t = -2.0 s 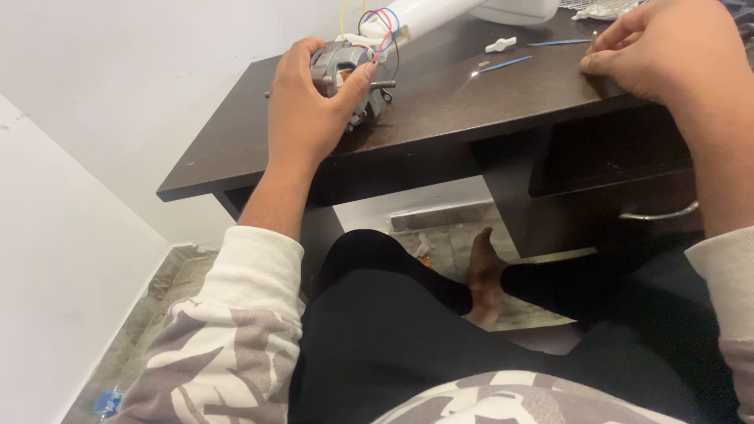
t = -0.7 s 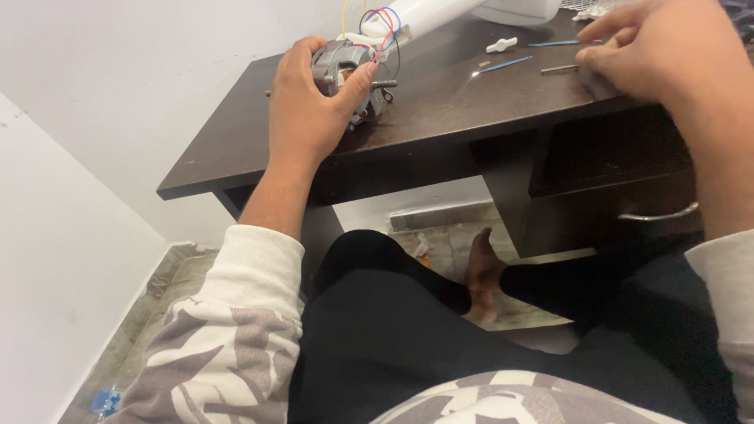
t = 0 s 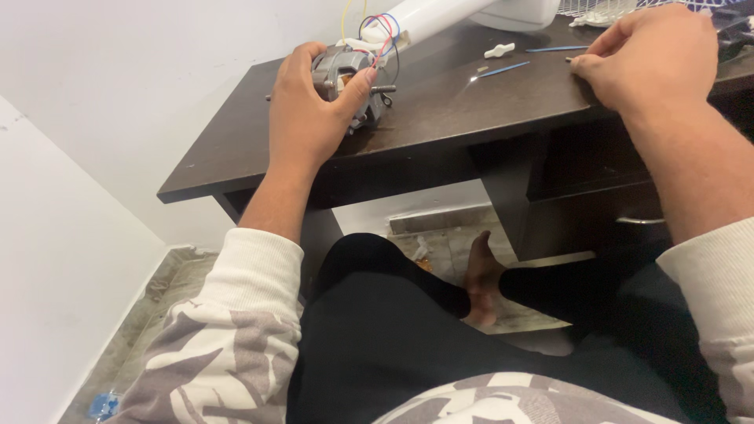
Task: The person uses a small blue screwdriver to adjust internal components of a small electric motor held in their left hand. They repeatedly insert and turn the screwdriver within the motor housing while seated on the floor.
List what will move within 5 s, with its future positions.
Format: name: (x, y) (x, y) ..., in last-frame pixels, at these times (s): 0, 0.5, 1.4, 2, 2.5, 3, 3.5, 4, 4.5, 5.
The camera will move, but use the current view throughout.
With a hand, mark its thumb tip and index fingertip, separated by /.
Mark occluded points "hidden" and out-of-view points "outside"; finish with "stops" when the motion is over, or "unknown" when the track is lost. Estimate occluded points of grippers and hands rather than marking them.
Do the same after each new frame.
small gray electric motor: (350, 87) (350, 88) (350, 88) (345, 86) (337, 99) (342, 96) (351, 91) stops
thin blue screwdriver: (500, 71) (500, 71) (500, 71) (487, 80) (417, 137) (397, 117) (371, 92) stops
long brass-colored bolt: (571, 59) (575, 57) (593, 53) (608, 49) stops
left hand: (369, 78)/(326, 55) (370, 78)/(323, 53) (369, 79)/(325, 54) (364, 77)/(321, 49) (347, 80)/(323, 56) (365, 89)/(306, 43) (386, 124)/(324, 44) (388, 127)/(331, 50) (387, 123)/(335, 54) (387, 119)/(333, 52)
right hand: (580, 65)/(598, 58) (583, 69)/(593, 63) (565, 82)/(574, 65) (505, 88)/(492, 74) (433, 151)/(439, 133) (410, 121)/(396, 42) (395, 89)/(401, 93) (405, 88)/(399, 92) (400, 85)/(394, 93) (402, 86)/(394, 98)

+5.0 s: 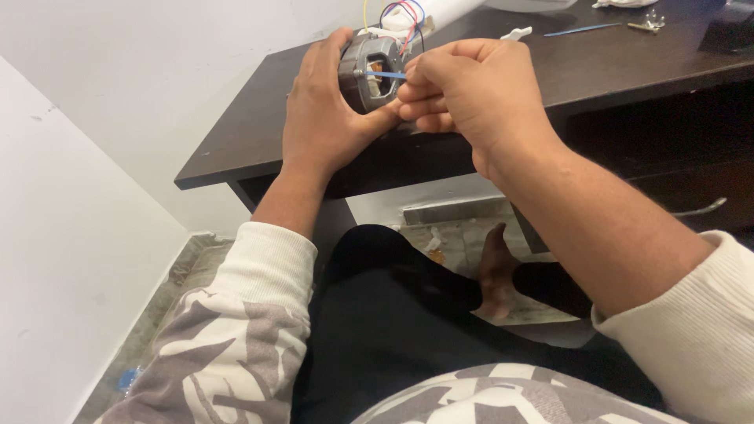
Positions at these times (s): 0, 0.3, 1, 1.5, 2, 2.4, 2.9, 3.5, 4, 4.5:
thin blue screwdriver: (392, 75) (387, 80) (383, 76) (381, 80) (383, 74) (384, 71) (382, 66) (379, 63) (380, 61) (376, 69)
left hand: (403, 105)/(348, 34) (413, 106)/(350, 33) (407, 118)/(370, 44) (402, 116)/(371, 43) (401, 118)/(371, 51) (401, 116)/(369, 46) (397, 122)/(368, 46) (403, 109)/(330, 26) (400, 111)/(334, 34) (405, 112)/(338, 32)
right hand: (419, 67)/(412, 81) (411, 79)/(408, 91) (398, 79)/(406, 84) (396, 75)/(392, 92) (397, 75)/(401, 94) (405, 76)/(404, 92) (398, 62)/(405, 61) (392, 70)/(400, 77) (393, 62)/(400, 65) (386, 70)/(393, 57)

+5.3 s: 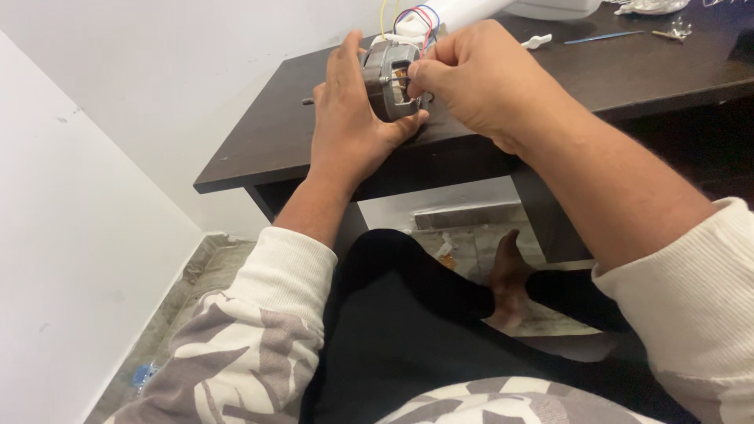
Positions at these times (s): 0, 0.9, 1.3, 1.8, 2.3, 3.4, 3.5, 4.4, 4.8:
thin blue screwdriver: (404, 78) (403, 76) (402, 77) (399, 77) (421, 78) (404, 83) (404, 82) (402, 82) (397, 81)
left hand: (425, 121)/(352, 31) (424, 116)/(361, 36) (420, 116)/(363, 36) (418, 119)/(363, 39) (412, 125)/(358, 39) (425, 103)/(382, 37) (420, 109)/(385, 40) (420, 112)/(386, 41) (428, 115)/(378, 30)
right hand: (413, 72)/(415, 93) (416, 70)/(428, 91) (408, 66)/(412, 91) (411, 68)/(424, 78) (415, 86)/(417, 71) (417, 74)/(419, 98) (417, 74)/(416, 93) (415, 75)/(408, 96) (404, 79)/(411, 79)

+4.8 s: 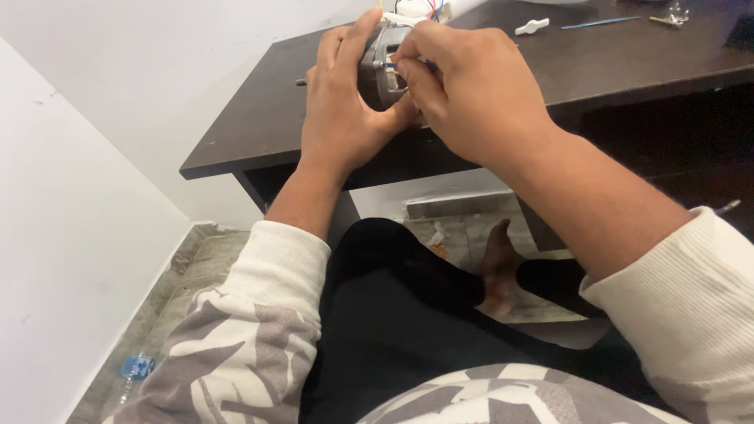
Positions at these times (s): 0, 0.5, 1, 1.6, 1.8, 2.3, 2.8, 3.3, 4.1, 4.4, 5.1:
small gray electric motor: (384, 66) (387, 69) (386, 66) (386, 67) (386, 67) (388, 56) (389, 70) (400, 70) (396, 71) stops
thin blue screwdriver: (395, 65) (399, 69) (396, 62) (400, 66) (401, 64) (391, 130) (400, 97) (410, 62) (413, 54) (413, 70) (413, 70)
left hand: (425, 102)/(375, 10) (421, 99)/(372, 11) (427, 99)/(368, 1) (416, 104)/(369, 3) (426, 105)/(373, 4) (426, 95)/(375, 8) (419, 101)/(382, 25) (373, 70)/(381, 23) (375, 81)/(382, 23) (387, 88)/(381, 23) (398, 92)/(383, 25)
right hand: (402, 62)/(409, 62) (412, 61)/(419, 93) (400, 54)/(413, 71) (417, 62)/(420, 79) (409, 62)/(406, 71) (399, 98)/(395, 106) (416, 43)/(440, 75) (435, 63)/(421, 86) (440, 53)/(420, 74) (438, 65)/(416, 89) (440, 58)/(420, 83)

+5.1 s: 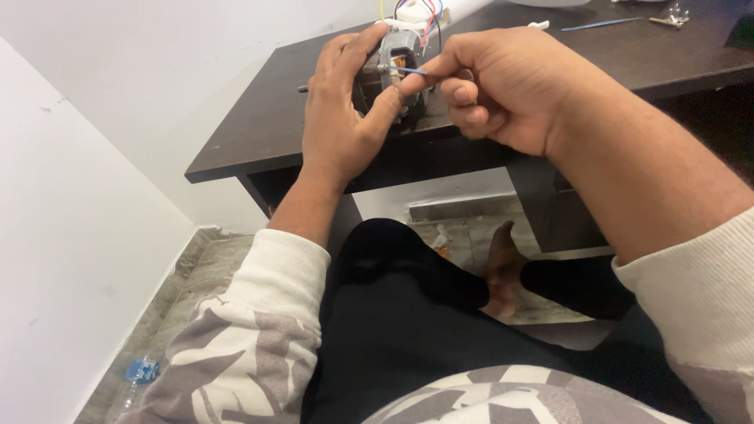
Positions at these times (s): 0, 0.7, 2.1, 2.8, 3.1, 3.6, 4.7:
thin blue screwdriver: (412, 71) (413, 69) (410, 70) (402, 64) (402, 63) (420, 61) (395, 59)
left hand: (397, 94)/(381, 27) (401, 93)/(380, 25) (405, 92)/(380, 23) (417, 101)/(378, 23) stops
right hand: (439, 59)/(419, 84) (441, 59)/(421, 83) (434, 60)/(417, 76) (433, 73)/(424, 86) (421, 64)/(421, 72) (421, 66)/(417, 60) (411, 58)/(421, 66)

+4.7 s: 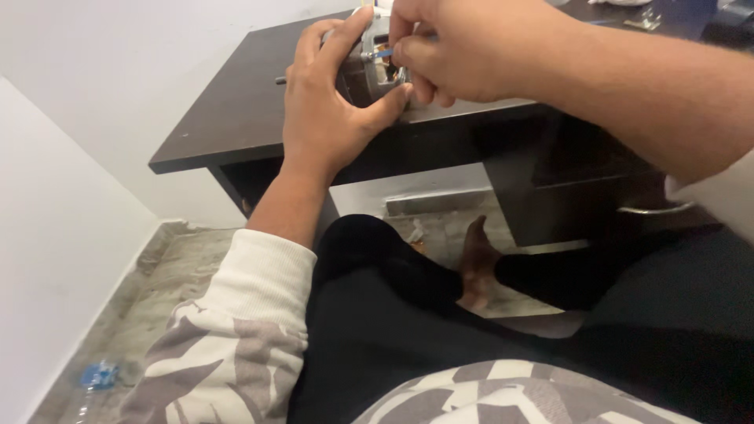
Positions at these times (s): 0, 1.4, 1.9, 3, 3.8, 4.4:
left hand: (404, 96)/(368, 16) (403, 95)/(373, 9) (401, 85)/(330, 31) (402, 91)/(349, 11) stops
right hand: (402, 52)/(411, 61) (415, 38)/(416, 61) (403, 45)/(405, 59) (407, 37)/(406, 64) (399, 39)/(412, 68) (400, 42)/(400, 70)

